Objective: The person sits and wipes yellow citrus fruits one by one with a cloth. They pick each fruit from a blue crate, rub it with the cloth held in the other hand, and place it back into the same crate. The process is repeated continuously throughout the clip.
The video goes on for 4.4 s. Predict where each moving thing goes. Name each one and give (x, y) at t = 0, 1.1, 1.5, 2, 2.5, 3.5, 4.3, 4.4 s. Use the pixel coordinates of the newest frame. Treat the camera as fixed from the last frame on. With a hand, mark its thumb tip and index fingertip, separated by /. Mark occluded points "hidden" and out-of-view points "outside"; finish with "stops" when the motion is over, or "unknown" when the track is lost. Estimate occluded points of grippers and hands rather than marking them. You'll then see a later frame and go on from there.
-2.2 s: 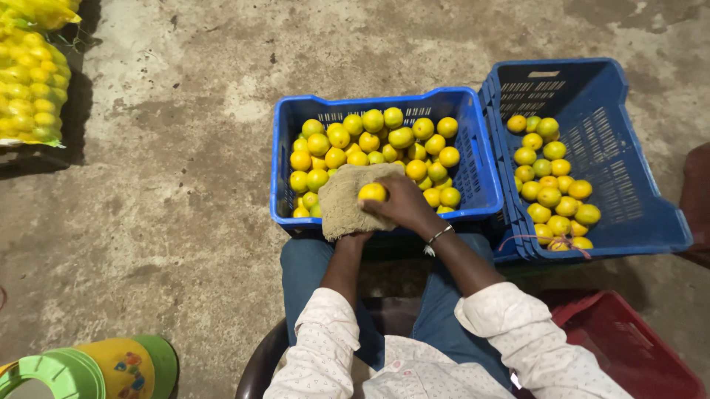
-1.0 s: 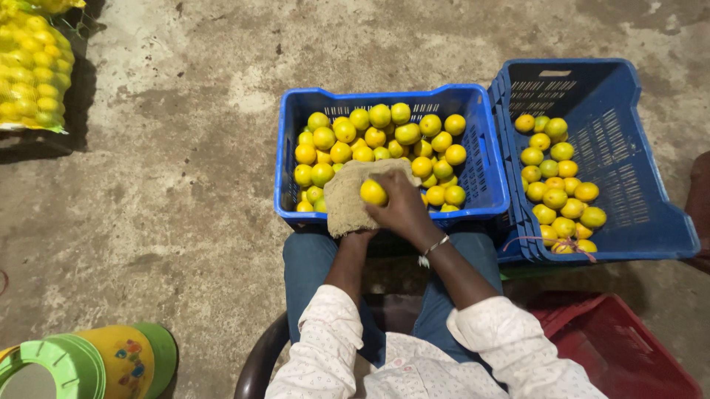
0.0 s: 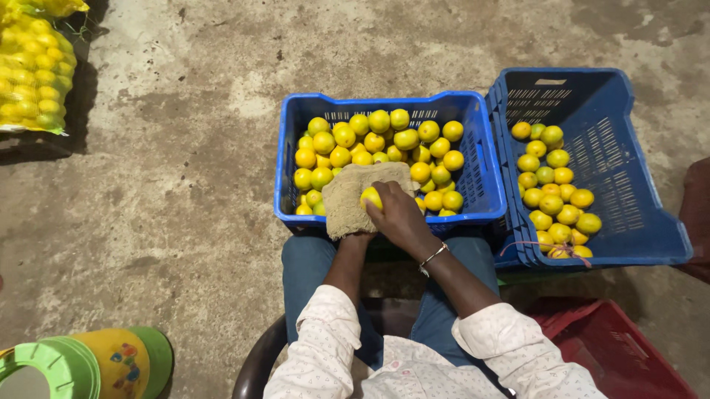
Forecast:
beige cloth: (348, 202) (369, 198) (369, 199) (361, 205) (364, 209) (341, 204) hidden hidden
yellow citrus fruit: (373, 199) (444, 181) (529, 205) stops
left hand: (352, 185)/(368, 171) (351, 183)/(366, 170) (349, 184)/(363, 172) (346, 191)/(360, 180) (348, 195)/(360, 183) (366, 194)/(371, 180) unknown
right hand: (368, 206)/(375, 187) (440, 189)/(448, 173) (440, 180)/(443, 173) (404, 200)/(407, 199) (405, 203)/(405, 200) (350, 210)/(361, 187) (350, 210)/(370, 193) (354, 204)/(374, 189)

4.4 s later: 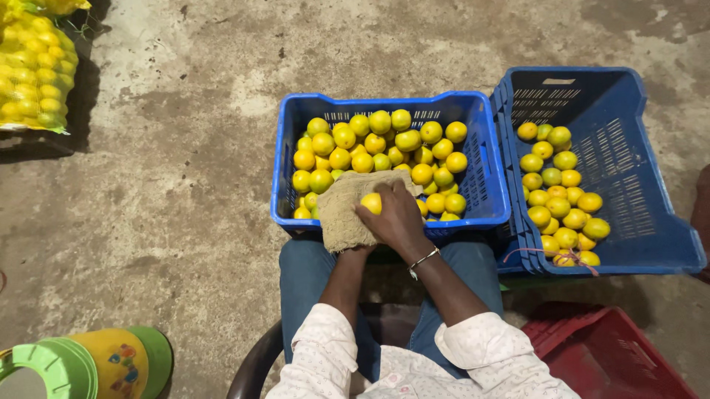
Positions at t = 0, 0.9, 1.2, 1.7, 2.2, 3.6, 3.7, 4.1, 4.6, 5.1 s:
yellow citrus fruit: (372, 204) (374, 205) (374, 209) (386, 200) (374, 203) (377, 206) (380, 204) (373, 205) (373, 212) (377, 207)
right hand: (355, 211)/(376, 195) (363, 212)/(379, 194) (359, 219)/(375, 198) (375, 200)/(391, 182) (359, 217)/(374, 193) (371, 227)/(378, 195) (369, 222)/(380, 191) (363, 218)/(382, 191) (366, 221)/(377, 199) (373, 210)/(379, 198)

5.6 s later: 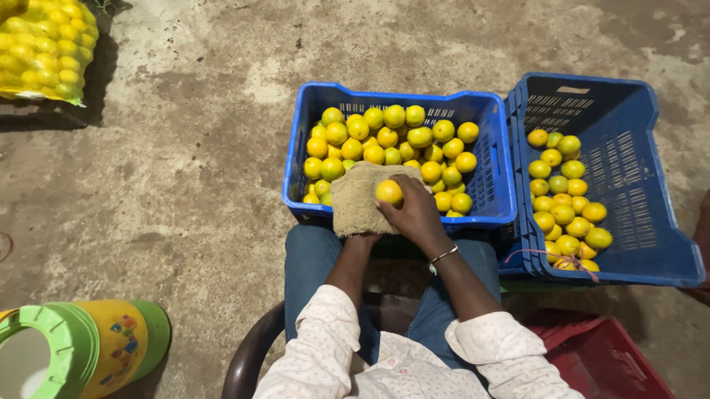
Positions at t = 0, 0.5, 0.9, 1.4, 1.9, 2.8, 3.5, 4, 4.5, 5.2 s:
yellow citrus fruit: (388, 193) (387, 199) (389, 188) (386, 205) (391, 200) (387, 204) (386, 209) (395, 201) (388, 208) (399, 196)
right hand: (374, 208)/(389, 183) (372, 207)/(391, 187) (384, 208)/(387, 173) (383, 218)/(391, 188) (383, 217)/(391, 190) (379, 214)/(395, 187) (379, 220)/(388, 196) (383, 216)/(395, 182) (387, 222)/(392, 190) (393, 213)/(403, 182)

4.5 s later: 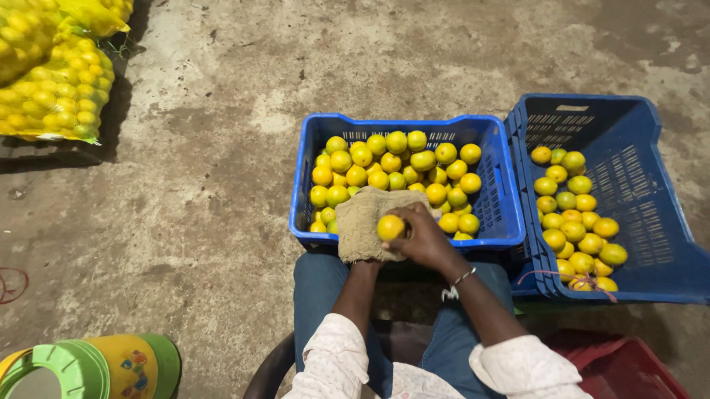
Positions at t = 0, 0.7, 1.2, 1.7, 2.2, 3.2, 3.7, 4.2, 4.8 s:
beige cloth: (364, 224) (371, 222) (393, 225) (399, 223) (398, 230) (393, 228) (367, 225) hidden hidden
yellow citrus fruit: (390, 228) (400, 216) (524, 201) (608, 275) stops
yellow citrus fruit: hidden hidden hidden hidden hidden (438, 180) (390, 223) (399, 226) (403, 216)
left hand: (368, 208)/(384, 196) (383, 208)/(390, 196) (389, 206)/(396, 197) (395, 208)/(403, 202) (394, 209)/(403, 205) (380, 208)/(394, 203) (365, 205)/(385, 194) unknown
right hand: (390, 243)/(393, 211) (395, 234)/(404, 203) (520, 202)/(509, 191) (416, 182)/(415, 168) (401, 194)/(387, 173) (422, 190)/(432, 172) (385, 241)/(389, 209) (394, 239)/(397, 215) (396, 230)/(401, 204)

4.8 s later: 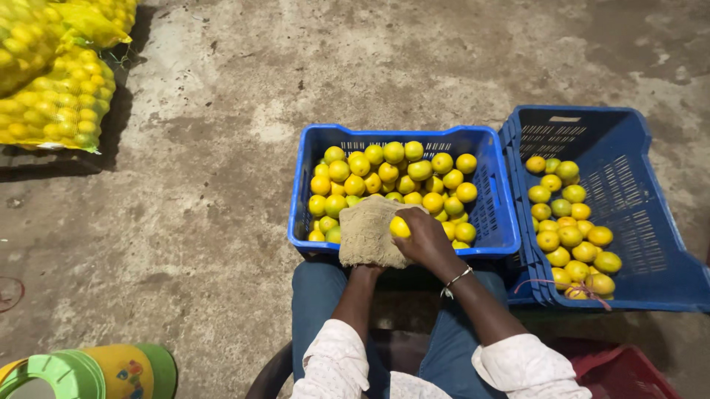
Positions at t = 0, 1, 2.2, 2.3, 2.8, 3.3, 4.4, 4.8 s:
yellow citrus fruit: (401, 226) (400, 221) (396, 223) (393, 225) (383, 236) (394, 221) stops
right hand: (394, 240)/(398, 214) (392, 236)/(398, 203) (391, 237)/(395, 206) (388, 242)/(390, 213) (382, 248)/(383, 220) (391, 234)/(392, 207) (389, 237)/(393, 210) (389, 230)/(396, 212)

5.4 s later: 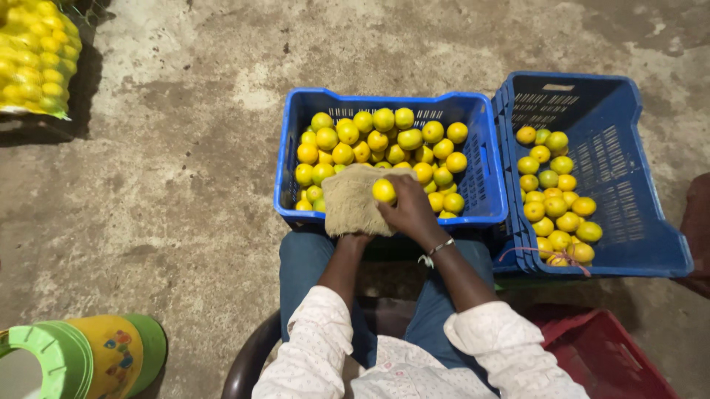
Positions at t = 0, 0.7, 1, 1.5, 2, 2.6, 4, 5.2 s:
yellow citrus fruit: (384, 191) (385, 192) (380, 199) (382, 201) (394, 190) (385, 201) (389, 192) (509, 173)
right hand: (376, 207)/(384, 180) (369, 207)/(381, 182) (366, 212)/(376, 190) (377, 212)/(382, 183) (384, 205)/(391, 177) (375, 211)/(383, 186) (375, 206)/(388, 185) (519, 168)/(500, 164)

